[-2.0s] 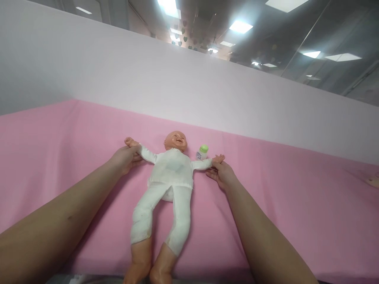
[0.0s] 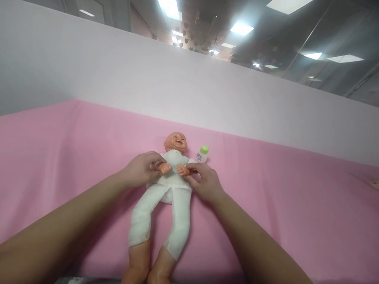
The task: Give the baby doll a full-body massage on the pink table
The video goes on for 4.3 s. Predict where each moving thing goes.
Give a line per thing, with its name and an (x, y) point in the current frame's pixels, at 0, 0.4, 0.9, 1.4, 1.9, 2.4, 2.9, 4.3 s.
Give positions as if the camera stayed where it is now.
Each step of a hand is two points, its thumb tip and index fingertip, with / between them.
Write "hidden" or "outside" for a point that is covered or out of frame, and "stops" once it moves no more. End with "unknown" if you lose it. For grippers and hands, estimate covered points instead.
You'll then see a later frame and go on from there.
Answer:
right hand: (188, 176)/(185, 168) (188, 178)/(183, 169) (215, 162)/(219, 161) (206, 163)/(216, 151) (189, 178)/(183, 169) (214, 162)/(222, 159) (211, 162)/(221, 153) (213, 165)/(218, 165)

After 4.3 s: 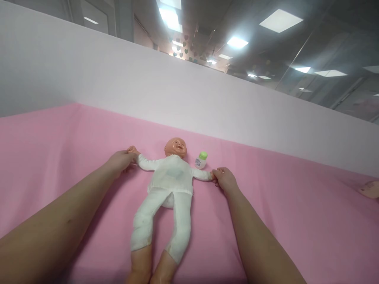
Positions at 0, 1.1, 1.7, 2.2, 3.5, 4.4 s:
baby doll in white outfit: (171, 184) (171, 185) (170, 185) (170, 184) (170, 184) (179, 187)
left hand: (139, 158)/(136, 158) (162, 172)/(165, 165) (141, 157)/(138, 155) (151, 156)/(148, 152) (134, 153)/(132, 150) (177, 242)/(206, 228)
right hand: (212, 171)/(216, 171) (192, 179)/(190, 167) (210, 173)/(217, 166) (209, 168)/(216, 160) (213, 168)/(219, 166) (214, 170)/(221, 166)

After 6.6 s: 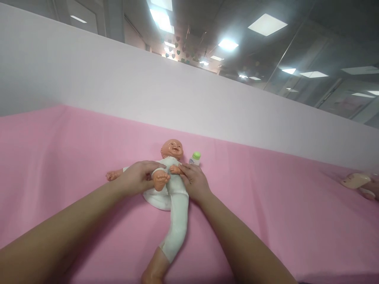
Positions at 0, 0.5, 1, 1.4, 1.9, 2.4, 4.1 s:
left hand: (164, 181)/(167, 175) (169, 214)/(175, 200) unknown
right hand: (182, 175)/(178, 166) (207, 163)/(210, 158) (209, 163)/(213, 161) (185, 173)/(182, 165) (197, 165)/(198, 161) (206, 166)/(209, 165) (205, 167)/(212, 157)

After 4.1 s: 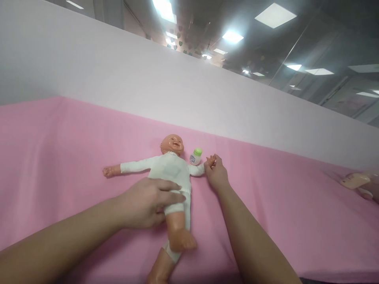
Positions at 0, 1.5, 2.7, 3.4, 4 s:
right hand: (206, 164)/(214, 154) (208, 164)/(212, 162) (206, 165)/(213, 161) (190, 166)/(192, 157) (201, 160)/(204, 154)

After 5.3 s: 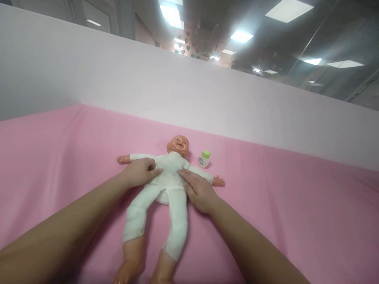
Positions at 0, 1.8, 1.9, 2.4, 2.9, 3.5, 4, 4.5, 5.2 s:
left hand: (162, 170)/(150, 174) (160, 171)/(161, 155) (160, 171)/(159, 156) (160, 171)/(152, 160) unknown
right hand: (187, 186)/(178, 172) (164, 221)/(166, 188) (164, 227)/(164, 193) (143, 276)/(149, 257) (167, 211)/(161, 192) (160, 213)/(164, 188) outside/(150, 250) (166, 222)/(167, 197) (170, 210)/(174, 186)

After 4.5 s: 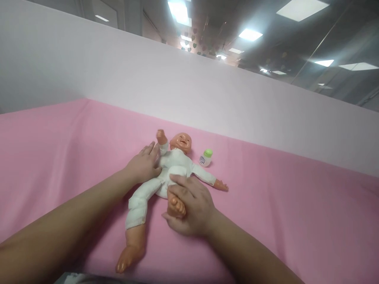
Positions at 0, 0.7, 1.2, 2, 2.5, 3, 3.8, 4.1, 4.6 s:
left hand: (160, 169)/(159, 145) (158, 169)/(159, 149) (158, 169)/(147, 157) (161, 171)/(174, 154) (155, 170)/(165, 149) (158, 169)/(151, 161) (161, 172)/(167, 151) unknown
right hand: (164, 217)/(167, 193) (170, 206)/(174, 182) outside/(151, 249) (174, 192)/(179, 172) (173, 195)/(181, 173) outside/(153, 247) (167, 207)/(172, 184) (168, 193)/(172, 175) (178, 178)/(183, 166)

